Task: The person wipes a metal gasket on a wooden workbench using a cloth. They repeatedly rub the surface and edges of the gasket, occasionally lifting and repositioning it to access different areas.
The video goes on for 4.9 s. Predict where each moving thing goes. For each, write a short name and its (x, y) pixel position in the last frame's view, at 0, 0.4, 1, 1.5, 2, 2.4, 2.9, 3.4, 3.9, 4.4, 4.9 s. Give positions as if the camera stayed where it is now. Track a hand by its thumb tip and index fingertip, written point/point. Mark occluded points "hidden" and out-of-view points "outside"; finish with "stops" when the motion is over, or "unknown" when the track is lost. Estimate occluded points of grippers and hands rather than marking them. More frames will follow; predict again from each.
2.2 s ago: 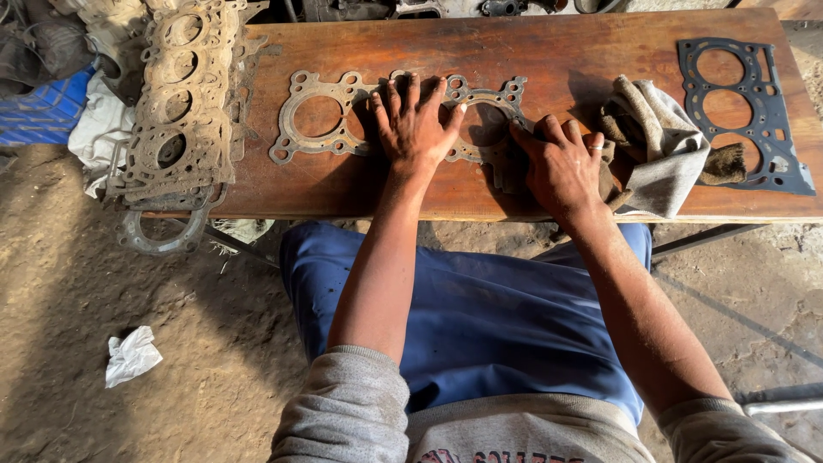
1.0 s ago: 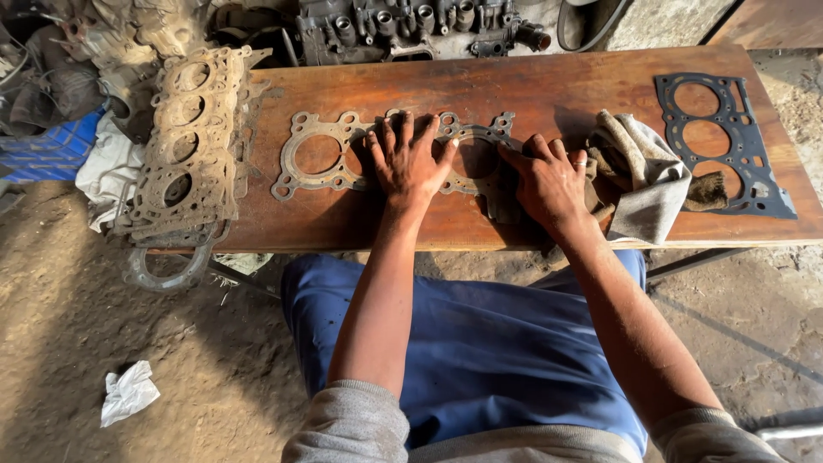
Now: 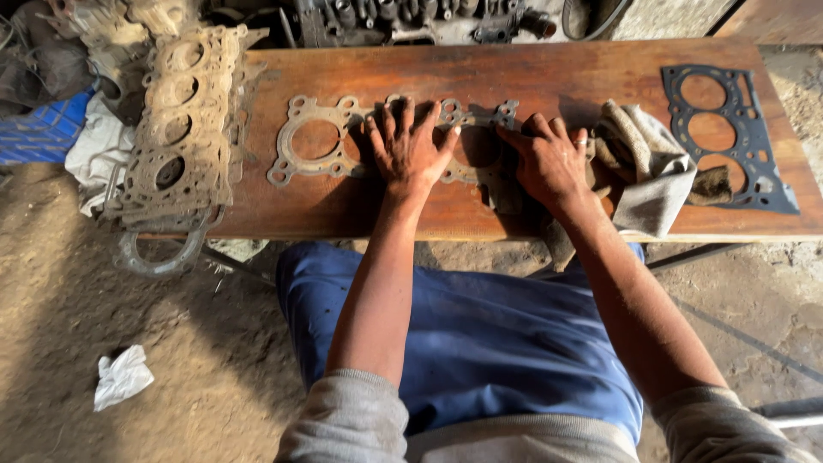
dark dirty wiping cloth: (556, 208) (557, 205) (554, 204) (563, 198) (550, 209) (551, 207) (552, 209) (554, 207) (551, 208) (546, 204) (541, 196)
right hand: (518, 153)/(501, 137) (519, 152)/(500, 136) (511, 147)/(496, 130) (516, 159)/(500, 144) (508, 140)/(491, 123) (518, 143)/(497, 126) (517, 144)/(498, 127) (519, 145)/(498, 129) (518, 137)/(497, 121) (510, 133)/(494, 113) (514, 126)/(501, 108)

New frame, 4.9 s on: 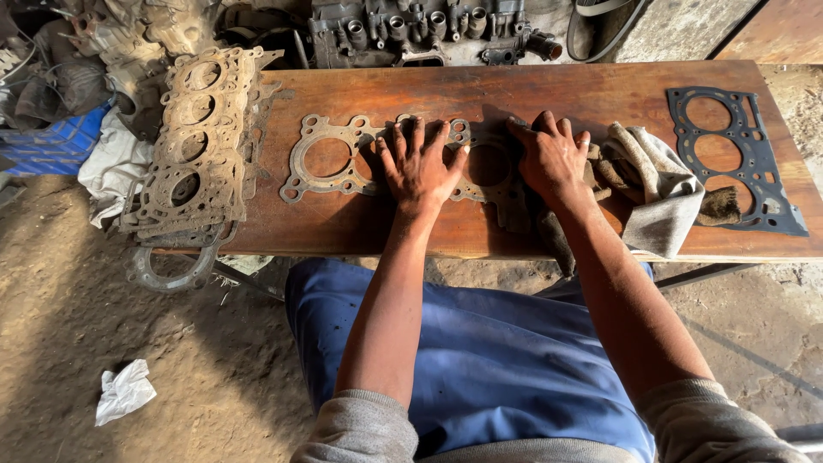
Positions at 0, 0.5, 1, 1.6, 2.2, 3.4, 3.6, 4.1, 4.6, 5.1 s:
dark dirty wiping cloth: (550, 216) (554, 227) (561, 232) (556, 228) (567, 231) (566, 230) (571, 230) (572, 222) (561, 227) (564, 229)
right hand: (523, 147)/(510, 129) (532, 162)/(515, 139) (534, 181)/(514, 157) (515, 164)/(508, 148) (524, 183)/(511, 166) (530, 175)/(516, 156) (537, 185)/(517, 166) (553, 157)/(555, 145) (522, 161)/(512, 148) (525, 178)/(517, 166)

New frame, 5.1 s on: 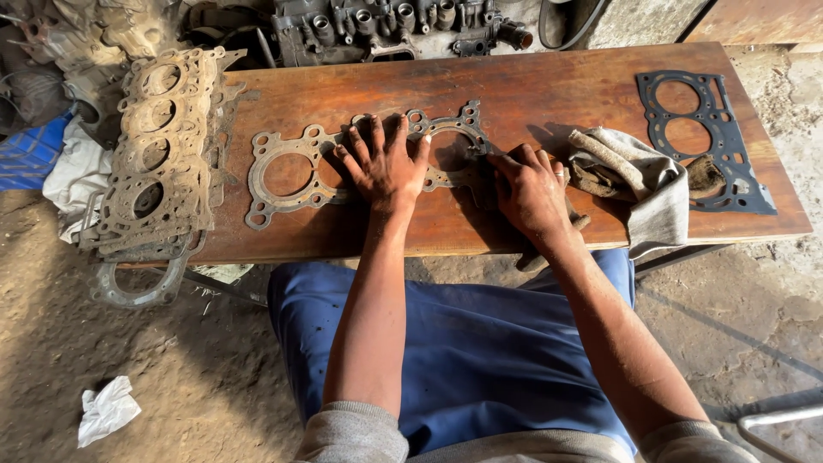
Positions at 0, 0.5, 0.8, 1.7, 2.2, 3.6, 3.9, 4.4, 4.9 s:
dark dirty wiping cloth: (538, 221) (521, 153) (530, 145) (516, 129) (518, 139) (535, 190) (539, 204) (528, 202) (521, 214)
right hand: (496, 173)/(488, 160) (558, 82)/(564, 82) (573, 69)/(588, 55) (554, 142)/(557, 116) (516, 153)/(514, 131) (490, 177)/(472, 159) (488, 191)/(472, 173) (490, 178)/(472, 158) (484, 202)/(470, 175)

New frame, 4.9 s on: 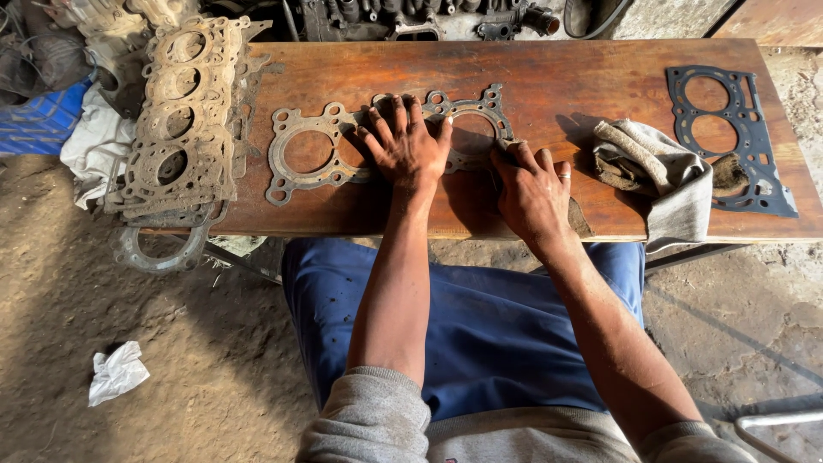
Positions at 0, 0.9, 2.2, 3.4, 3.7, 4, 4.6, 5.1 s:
dark dirty wiping cloth: (543, 201) (542, 186) (531, 197) (532, 203) (520, 208) (520, 209) (527, 217) (530, 215)
right hand: (505, 186)/(492, 158) (511, 157)/(496, 131) (518, 150)/(504, 129) (517, 143)/(501, 121) (510, 154)/(494, 139) (498, 155)/(493, 142) (501, 160)/(492, 149) (498, 145)/(489, 137)

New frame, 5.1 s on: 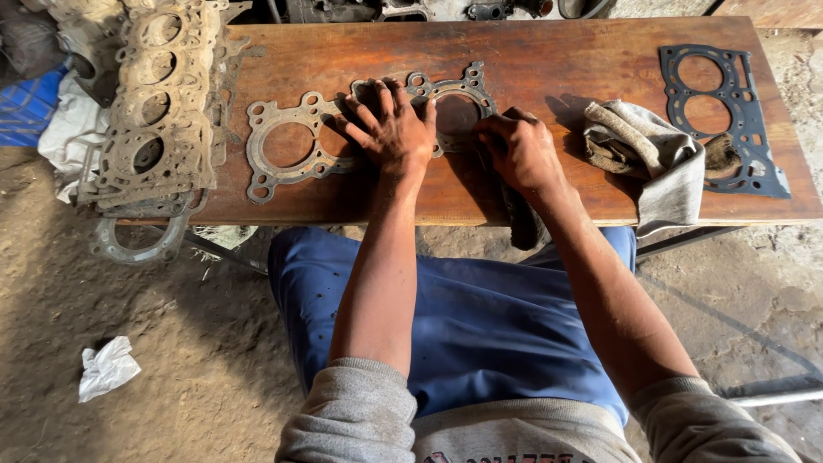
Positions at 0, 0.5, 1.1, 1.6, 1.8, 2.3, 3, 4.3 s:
dark dirty wiping cloth: (518, 206) (517, 213) (518, 213) (516, 210) (515, 216) (517, 220) (514, 221) (543, 209)
right hand: (485, 135)/(476, 126) (490, 154)/(482, 148) (499, 174)/(493, 161) (486, 137)/(480, 132) (496, 162)/(487, 153) (478, 146)/(471, 139) (479, 147)/(474, 139) (534, 145)/(529, 130)

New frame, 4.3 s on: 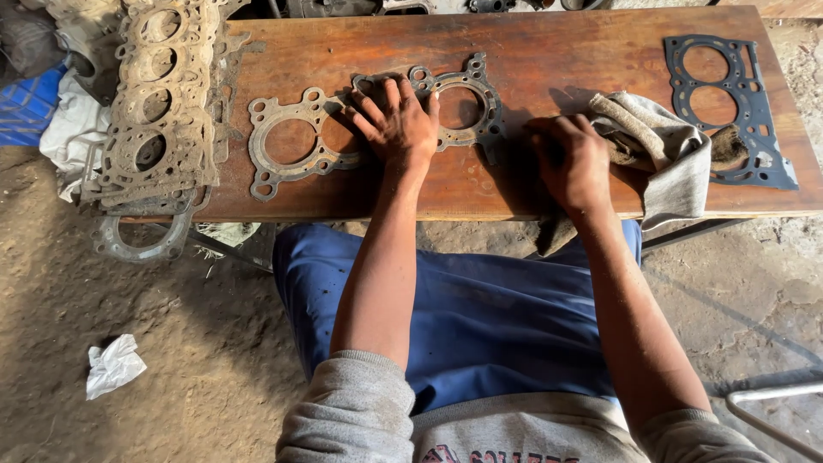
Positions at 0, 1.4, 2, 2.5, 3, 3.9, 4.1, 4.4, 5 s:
grey metal head gasket: (374, 125) (372, 125) (373, 125) (381, 147) (384, 151) (398, 167) (407, 168) stops
dark dirty wiping cloth: (547, 203) (529, 221) (531, 207) (536, 195) (533, 177) (507, 178) (504, 171) (497, 158) (497, 169)
left hand: (436, 93)/(401, 83) (434, 95)/(399, 84) (433, 92)/(398, 82) (466, 115)/(399, 87) (479, 144)/(408, 74) (472, 136)/(401, 86) (464, 138)/(399, 86) stops
right hand: (537, 139)/(533, 123) (521, 170)/(515, 160) (493, 127)/(490, 119) (499, 105)/(494, 96) (511, 80)/(517, 67) (471, 105)/(471, 98) (472, 97)/(465, 85) (469, 81)/(462, 70) (468, 100)/(464, 88)

